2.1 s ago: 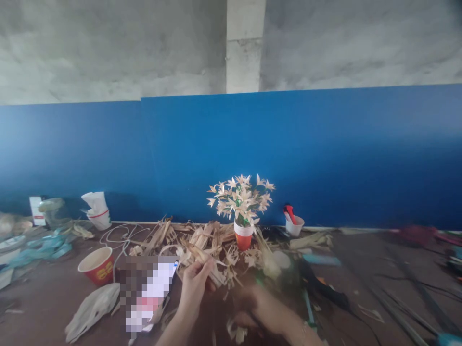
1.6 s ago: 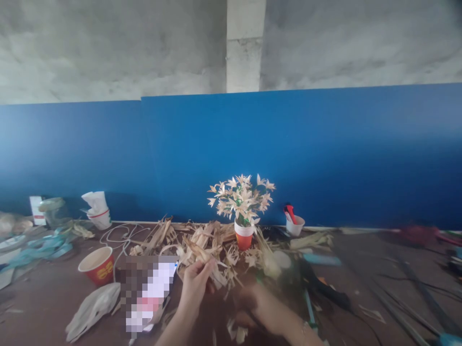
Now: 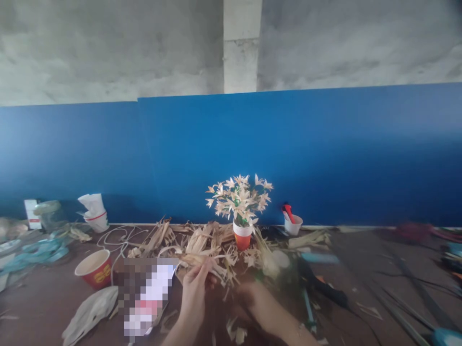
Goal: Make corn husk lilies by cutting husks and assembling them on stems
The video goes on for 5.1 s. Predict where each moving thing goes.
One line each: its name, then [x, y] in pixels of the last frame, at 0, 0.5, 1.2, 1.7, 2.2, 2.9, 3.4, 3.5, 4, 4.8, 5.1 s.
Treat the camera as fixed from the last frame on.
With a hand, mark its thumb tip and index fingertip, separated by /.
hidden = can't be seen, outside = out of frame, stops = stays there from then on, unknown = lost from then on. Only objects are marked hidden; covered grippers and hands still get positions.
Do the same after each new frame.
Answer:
left hand: [213, 261]/[213, 271] [210, 260]/[211, 270] [214, 260]/[214, 271] [216, 261]/[214, 274] [218, 265]/[217, 277] [220, 265]/[218, 278] [208, 258]/[203, 268] [208, 258]/[202, 270] [210, 260]/[205, 275] [214, 262]/[209, 276] [214, 262]/[210, 275]
right hand: [234, 314]/[234, 314] [234, 314]/[235, 316] [236, 315]/[237, 313] [242, 316]/[244, 317] [243, 313]/[244, 314] [245, 319]/[246, 321] [242, 321]/[240, 317] [239, 319]/[238, 317] [236, 316]/[235, 314] [231, 311]/[232, 314] [233, 315]/[235, 319]

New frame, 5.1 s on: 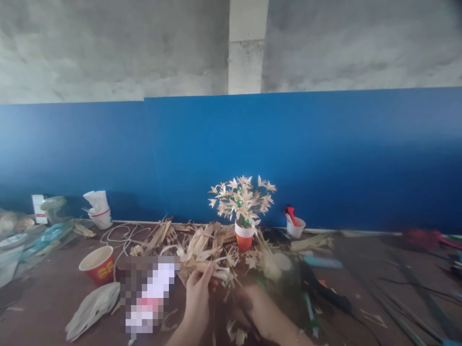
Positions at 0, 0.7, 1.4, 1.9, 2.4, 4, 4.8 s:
dried corn husk strip: [204, 266] [214, 272] [196, 265] [192, 266] [192, 263] [210, 262] [195, 256]
scissors: [234, 282] [251, 267] [219, 283] [210, 282] [212, 280] [237, 260] [219, 278]
left hand: [216, 263]/[211, 275] [231, 272]/[228, 286] [210, 260]/[206, 271] [205, 259]/[203, 271] [204, 258]/[202, 267] [218, 264]/[214, 268] [202, 253]/[199, 260]
right hand: [234, 316]/[236, 320] [239, 276]/[241, 276] [216, 306]/[214, 303] [205, 285]/[204, 290] [206, 283]/[209, 292] [226, 271]/[229, 263] [213, 296]/[217, 299]

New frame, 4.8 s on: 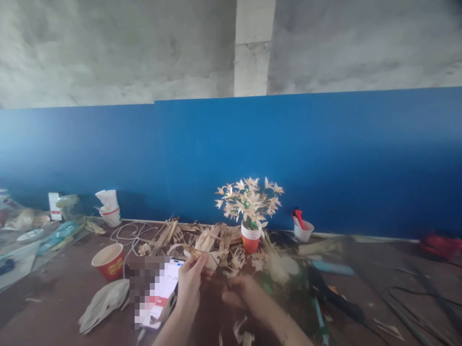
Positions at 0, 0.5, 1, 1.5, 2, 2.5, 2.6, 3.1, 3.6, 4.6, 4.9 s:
left hand: [209, 254]/[206, 260] [209, 254]/[205, 262] [210, 253]/[207, 262] [213, 255]/[211, 264] [217, 260]/[213, 271] [217, 261]/[213, 273] [217, 260]/[213, 271] [214, 255]/[211, 268] [214, 256]/[212, 268] [210, 255]/[210, 261] [211, 256]/[209, 263]

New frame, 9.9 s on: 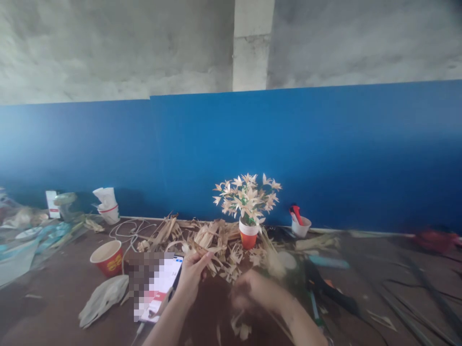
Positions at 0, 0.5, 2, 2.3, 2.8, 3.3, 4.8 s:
left hand: [213, 252]/[210, 262] [213, 253]/[211, 263] [211, 251]/[208, 261] [211, 252]/[208, 261] [209, 253]/[208, 258] [211, 253]/[208, 251] [217, 257]/[213, 247]
right hand: [233, 306]/[232, 302] [234, 308]/[233, 305] [236, 301]/[232, 299] [234, 301]/[231, 299] [235, 298]/[231, 297] [235, 294]/[231, 296] [244, 298]/[243, 298]

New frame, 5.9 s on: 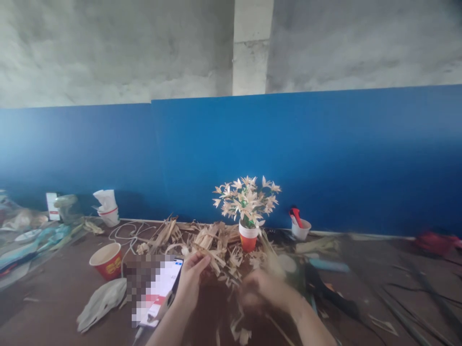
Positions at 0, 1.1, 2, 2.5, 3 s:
right hand: [242, 303]/[241, 302] [234, 290]/[236, 300] [236, 294]/[236, 296] [238, 297]/[236, 296] [232, 293]/[229, 293]

